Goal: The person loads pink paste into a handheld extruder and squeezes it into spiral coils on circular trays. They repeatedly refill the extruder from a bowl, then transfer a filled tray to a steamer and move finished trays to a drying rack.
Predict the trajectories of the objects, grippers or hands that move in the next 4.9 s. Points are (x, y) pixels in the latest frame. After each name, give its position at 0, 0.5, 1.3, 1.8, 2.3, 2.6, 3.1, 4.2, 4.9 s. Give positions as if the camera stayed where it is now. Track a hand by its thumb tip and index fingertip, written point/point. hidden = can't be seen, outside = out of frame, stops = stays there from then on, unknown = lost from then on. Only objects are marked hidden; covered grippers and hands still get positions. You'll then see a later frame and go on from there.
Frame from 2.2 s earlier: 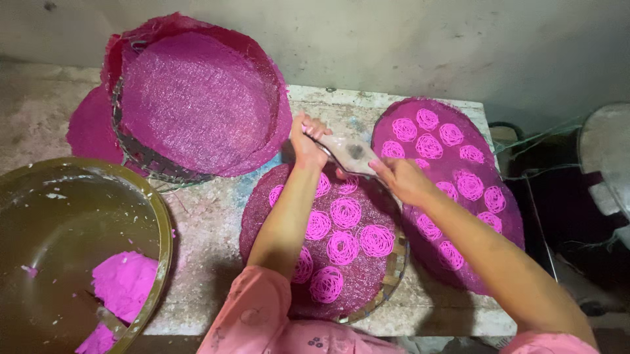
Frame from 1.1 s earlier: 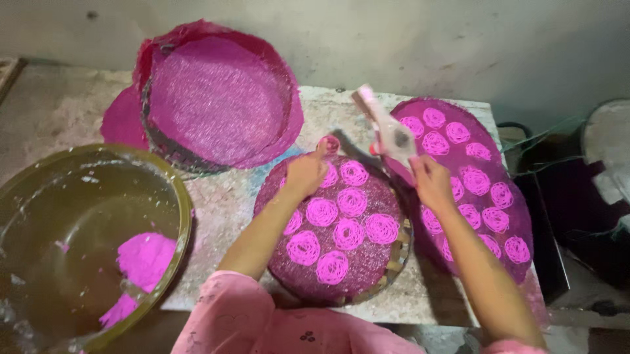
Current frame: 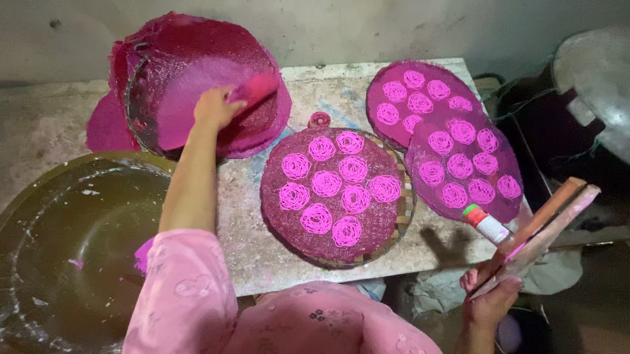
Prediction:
wooden extruder barrel with nozzle: (514, 239) (488, 215) (314, 271) (188, 344) (86, 299) (45, 298) (33, 305) (21, 270) (17, 257)
wooden extruder plunger: (539, 241) (509, 214) (336, 285) (214, 321) (123, 236) (60, 225) (45, 230) (26, 199) (10, 194)
paste-covered knife: (159, 278) (159, 278) (159, 278) (159, 278) (159, 278) (159, 278) (46, 210) (79, 186) (14, 215)
round pink mesh sheet: (209, 98) (329, 164) (324, 162) stops
left hand: (253, 99)/(241, 90) (359, 196)/(371, 183) (328, 284)/(328, 277) (194, 324)/(199, 309) (83, 314)/(103, 287) (74, 297)/(84, 288) (58, 306)/(73, 293) (57, 264)/(23, 239) (52, 255)/outside
right hand: (522, 282)/(488, 267) (502, 254)/(463, 242) (373, 299)/(376, 262) (234, 305)/(249, 281) (120, 194)/(69, 206) (151, 255)/(162, 238) (120, 188)/(95, 185) (131, 183)/(118, 175) (125, 198)/(58, 200)

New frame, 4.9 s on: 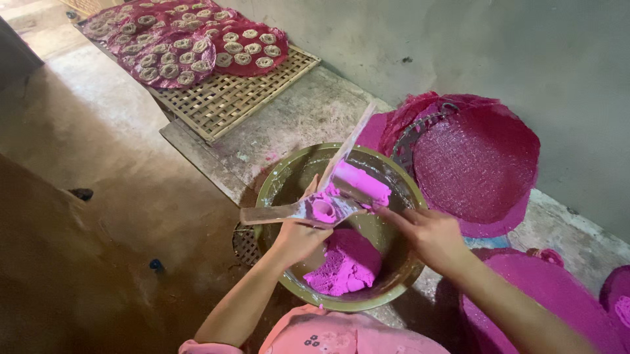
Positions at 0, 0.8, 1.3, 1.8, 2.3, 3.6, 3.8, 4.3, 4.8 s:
wooden extruder barrel with nozzle: (317, 211) (298, 221) (269, 202) (261, 262) (293, 273) (314, 238) (298, 231) (297, 225) (292, 219)
wooden extruder plunger: (349, 175) (347, 187) (297, 156) (277, 210) (311, 224) (354, 205) (332, 195) (334, 184) (324, 182)
paste-covered knife: (366, 201) (400, 211) (371, 218) (358, 240) (356, 271) (348, 237) (346, 230) (346, 207) (341, 214)
left hand: (331, 227)/(312, 175) (309, 241)/(316, 234) (289, 217)/(290, 212) (269, 243)/(260, 226) (281, 248)/(279, 231) (334, 246)/(341, 220) (316, 226)/(315, 203) (316, 216)/(305, 181) (307, 210)/(306, 188)
right hand: (406, 233)/(381, 205) (418, 231)/(411, 211) (394, 234)/(380, 219) (394, 254)/(373, 237) (369, 291)/(362, 282) (353, 250)/(346, 238) (395, 249)/(380, 233) (398, 227)/(397, 219) (386, 228)/(371, 214)

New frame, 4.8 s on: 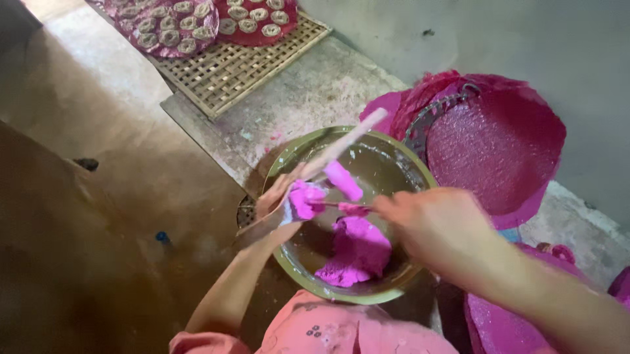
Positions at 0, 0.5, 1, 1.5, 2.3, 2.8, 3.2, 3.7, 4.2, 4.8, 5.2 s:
wooden extruder barrel with nozzle: (297, 206) (289, 193) (307, 192) (286, 178) outside outside outside outside outside outside (541, 318)
wooden extruder plunger: (333, 169) (320, 152) (327, 131) (328, 139) outside outside outside outside outside outside (568, 310)
paste-covered knife: (349, 207) (347, 196) (346, 178) (356, 242) (373, 279) stops
left hand: (313, 198)/(314, 175) (314, 193)/(311, 171) (312, 190)/(285, 139) (308, 192)/(315, 175) outside (538, 319)/(609, 307) (493, 259)/(509, 277) (495, 254)/(513, 276) (529, 299)/(535, 323) (564, 321)/(559, 286) (487, 220)/(511, 244)
right hand: (397, 226)/(382, 210) (388, 221)/(387, 206) (370, 209)/(363, 191) (364, 254)/(356, 243) outside outside outside outside outside outside (597, 338)/outside

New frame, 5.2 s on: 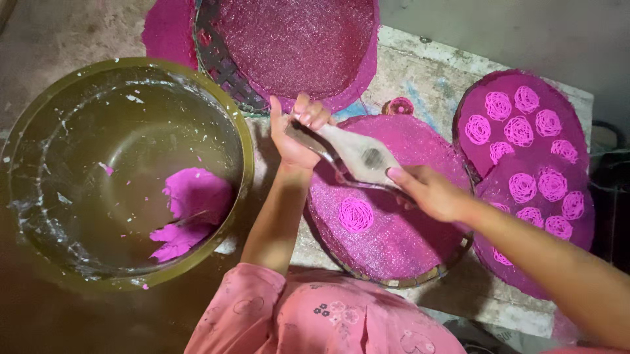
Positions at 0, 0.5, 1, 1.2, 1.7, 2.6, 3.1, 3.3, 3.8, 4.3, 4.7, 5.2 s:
wooden extruder barrel with nozzle: (349, 177) (351, 176) (358, 161) (363, 150) (378, 154) (383, 127) (386, 111) (401, 113) (406, 129) (410, 133) (428, 124) (446, 110)
wooden extruder plunger: (368, 157) (371, 157) (380, 145) (382, 137) (398, 133) (403, 108) (409, 101) (424, 106) (427, 113) (431, 116) (447, 111) (466, 104)
left hand: (271, 101)/(298, 117) (273, 101)/(299, 116) (336, 122)/(353, 136) (322, 131)/(326, 128) (307, 68)/(331, 85) (320, 52)/(341, 65) (349, 90)/(362, 101) (351, 111)/(352, 96) (356, 43)/(375, 67) (360, 51)/(377, 71) (397, 57)/(421, 76) (429, 105)/(420, 88)
right hand: (395, 170)/(397, 196) (395, 168)/(400, 196) (405, 156)/(409, 177) (408, 152)/(406, 167) (422, 145)/(420, 174) (426, 122)/(433, 146) (430, 118)/(434, 141) (448, 124)/(444, 148) (448, 126)/(447, 138) (452, 128)/(449, 148) (472, 125)/(471, 146) (486, 123)/(482, 128)

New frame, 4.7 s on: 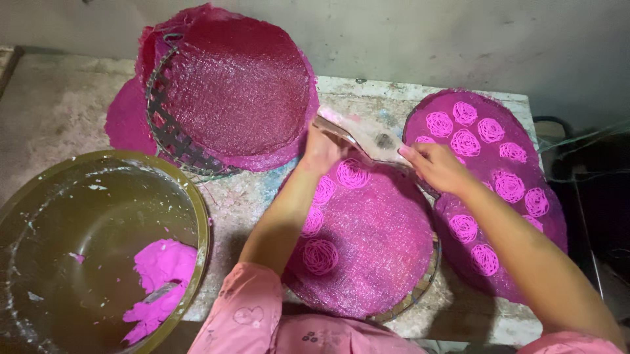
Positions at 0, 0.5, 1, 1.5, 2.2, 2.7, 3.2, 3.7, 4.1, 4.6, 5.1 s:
wooden extruder barrel with nozzle: (366, 155) (378, 140) (231, 327) (119, 339) (49, 287) outside outside outside outside (50, 316) (7, 290)
wooden extruder plunger: (380, 141) (393, 131) outside outside (53, 223) outside outside outside outside (71, 265) (5, 226)
paste-covered knife: (160, 292) (160, 292) (160, 292) (160, 292) (160, 292) (160, 292) (160, 292) (162, 279) (141, 314) (107, 299) (72, 282)
left hand: (321, 104)/(347, 116) (359, 139)/(353, 124) outside/(321, 352) (142, 345)/(159, 326) (83, 284)/(84, 279) outside outside outside outside (75, 315)/(52, 283) (31, 280)/outside
right hand: (402, 149)/(411, 167) (412, 146)/(416, 149) outside/(337, 298) outside (23, 313)/outside (3, 274)/outside (97, 290)/(101, 273) (174, 282)/(172, 271) (134, 318)/(135, 305) (65, 323)/(54, 308) (48, 317)/(13, 302)

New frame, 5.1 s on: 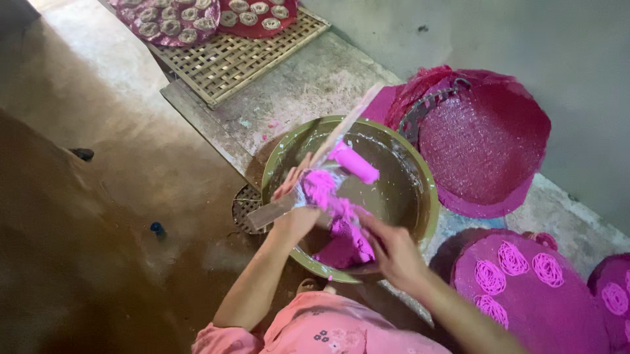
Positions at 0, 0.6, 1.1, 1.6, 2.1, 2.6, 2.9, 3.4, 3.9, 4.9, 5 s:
wooden extruder barrel with nozzle: (311, 191) (316, 200) (310, 208) (276, 182) (388, 256) (467, 325) outside outside outside (545, 349) (539, 344)
wooden extruder plunger: (345, 155) (350, 166) (344, 185) (310, 153) (459, 238) outside outside outside outside (578, 347) (569, 340)
paste-covered knife: (346, 214) (367, 209) (351, 211) (368, 225) (356, 237) (344, 248) stops
round pink mesh sheet: (527, 295) (527, 295) (527, 295) (527, 295) (527, 295) (527, 295) (527, 295) (527, 295) (526, 330) (561, 340) (561, 340)
round woven bamboo tray: (543, 342) (543, 342) (543, 342) (543, 342) (543, 342) (543, 342) (543, 342) (543, 342) (533, 341) (558, 347) (558, 347)
left hand: (324, 194)/(317, 166) (326, 182)/(320, 173) (324, 215)/(330, 202) (298, 188)/(294, 172) (393, 284)/(409, 253) (470, 348)/(485, 335) outside (450, 324)/(446, 284) (484, 274)/(493, 263) (505, 248)/(519, 267) (502, 243)/(517, 262)
right hand: (365, 233)/(355, 209) (394, 222)/(387, 210) (413, 236)/(393, 215) (403, 243)/(407, 231) (513, 223)/(475, 185) outside outside outside outside outside outside

